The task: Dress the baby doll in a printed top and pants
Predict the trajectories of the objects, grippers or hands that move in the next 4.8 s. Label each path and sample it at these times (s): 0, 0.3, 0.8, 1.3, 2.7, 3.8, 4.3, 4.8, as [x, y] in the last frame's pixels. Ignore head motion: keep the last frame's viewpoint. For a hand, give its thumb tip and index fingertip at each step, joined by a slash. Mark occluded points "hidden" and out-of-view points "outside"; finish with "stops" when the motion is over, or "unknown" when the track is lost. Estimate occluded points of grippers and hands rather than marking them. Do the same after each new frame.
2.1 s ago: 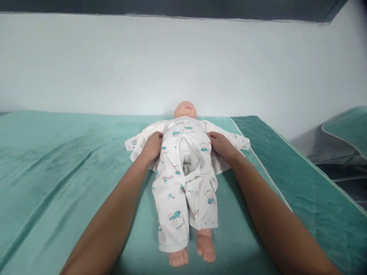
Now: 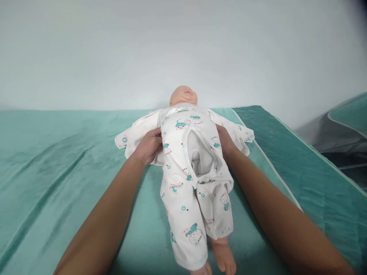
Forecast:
white printed baby pants: [194, 177] [195, 177] [191, 173] [186, 171] [188, 167] [190, 195] [188, 180] [190, 199]
left hand: [170, 143]/[175, 132] [176, 136]/[177, 129] [169, 133]/[171, 131] [169, 115]/[169, 116] [163, 145]/[165, 132] [151, 167]/[160, 163] [151, 166]/[159, 166] [149, 166]/[158, 166]
right hand: [202, 130]/[199, 132] [204, 130]/[201, 131] [208, 132]/[204, 133] [199, 118]/[198, 119] unknown

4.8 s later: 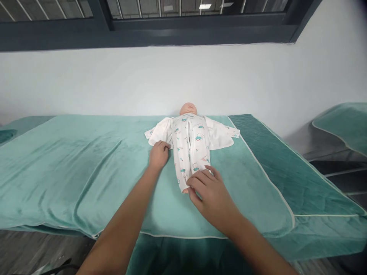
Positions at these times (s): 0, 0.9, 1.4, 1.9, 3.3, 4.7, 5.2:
white printed baby top: [189, 119] [189, 119] [189, 119] [189, 119] [189, 126] [188, 132] [188, 131]
white printed baby pants: [190, 151] [191, 154] [190, 150] [190, 150] [192, 160] stops
left hand: [165, 149]/[170, 149] [174, 152]/[177, 150] [179, 152]/[180, 148] [176, 149]/[175, 150] [153, 143]/[151, 145] [182, 132]/[184, 134] [169, 130]/[170, 135]
right hand: [192, 188]/[188, 191] [211, 150]/[206, 148] [200, 148]/[197, 146] [198, 156]/[195, 150] [199, 126]/[199, 126] [194, 117]/[190, 116] [210, 136]/[214, 138]

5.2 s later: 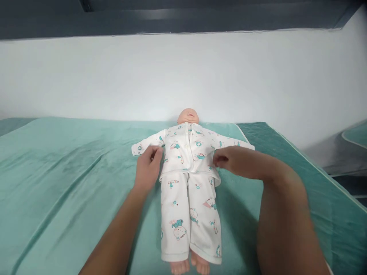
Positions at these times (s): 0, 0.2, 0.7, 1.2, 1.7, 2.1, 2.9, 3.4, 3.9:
left hand: [161, 151]/[162, 157] [158, 177]/[160, 175] [163, 180]/[160, 188] [159, 180]/[160, 179] [159, 186]/[160, 184] [142, 172]/[141, 168] [143, 172]/[143, 170] stops
right hand: [218, 162]/[224, 168] [216, 184]/[221, 181] [215, 178]/[212, 180] [223, 184]/[220, 189] [227, 193]/[224, 180] [197, 270]/[183, 256] outside outside outside

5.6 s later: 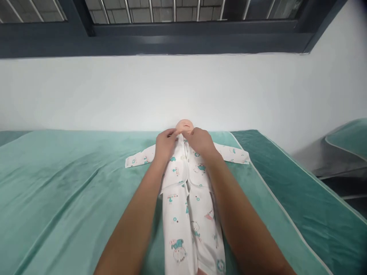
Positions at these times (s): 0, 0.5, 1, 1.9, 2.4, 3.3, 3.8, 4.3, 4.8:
left hand: [176, 135]/[179, 131] [184, 136]/[182, 137] [183, 133]/[182, 135] [184, 136]/[183, 137] [185, 134]/[184, 135] [182, 142]/[186, 137] [182, 141]/[186, 137] [184, 142]/[185, 146] [186, 147]/[185, 150]
right hand: [185, 133]/[190, 139] [188, 135]/[191, 138] [189, 136]/[191, 139] [185, 136]/[185, 139] [184, 140]/[184, 143] [188, 155]/[185, 145] [186, 150]/[184, 141] [194, 149]/[192, 149] [192, 152]/[194, 155]

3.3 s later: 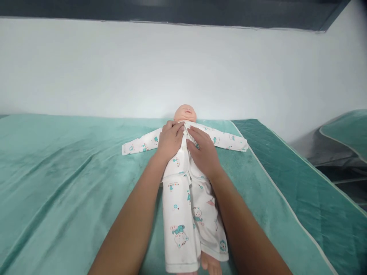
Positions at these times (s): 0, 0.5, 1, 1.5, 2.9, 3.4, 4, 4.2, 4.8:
left hand: [182, 128]/[186, 123] [182, 127]/[186, 123] [184, 126]/[185, 131] [186, 132]/[186, 135] [189, 134]/[189, 140] [188, 133]/[193, 132] [188, 138]/[185, 144] [189, 150]/[185, 152] [192, 142]/[189, 146]
right hand: [189, 141]/[185, 130] [186, 137]/[184, 127] [195, 134]/[192, 135] [193, 138]/[194, 141] [189, 140]/[188, 137] [192, 149]/[198, 152] [191, 136]/[205, 150] [190, 137]/[198, 152] [192, 135]/[197, 149]

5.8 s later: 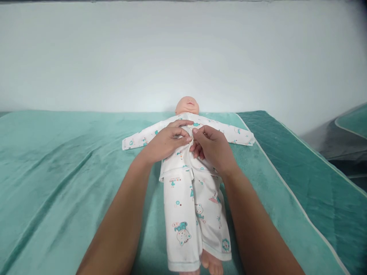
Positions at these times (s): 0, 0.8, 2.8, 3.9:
left hand: [193, 138]/[192, 146] [190, 143]/[192, 154] [182, 127]/[188, 115] [126, 143]/[129, 131]
right hand: [191, 127]/[197, 142] [190, 129]/[196, 142] [189, 122]/[185, 118] [231, 143]/[238, 132]

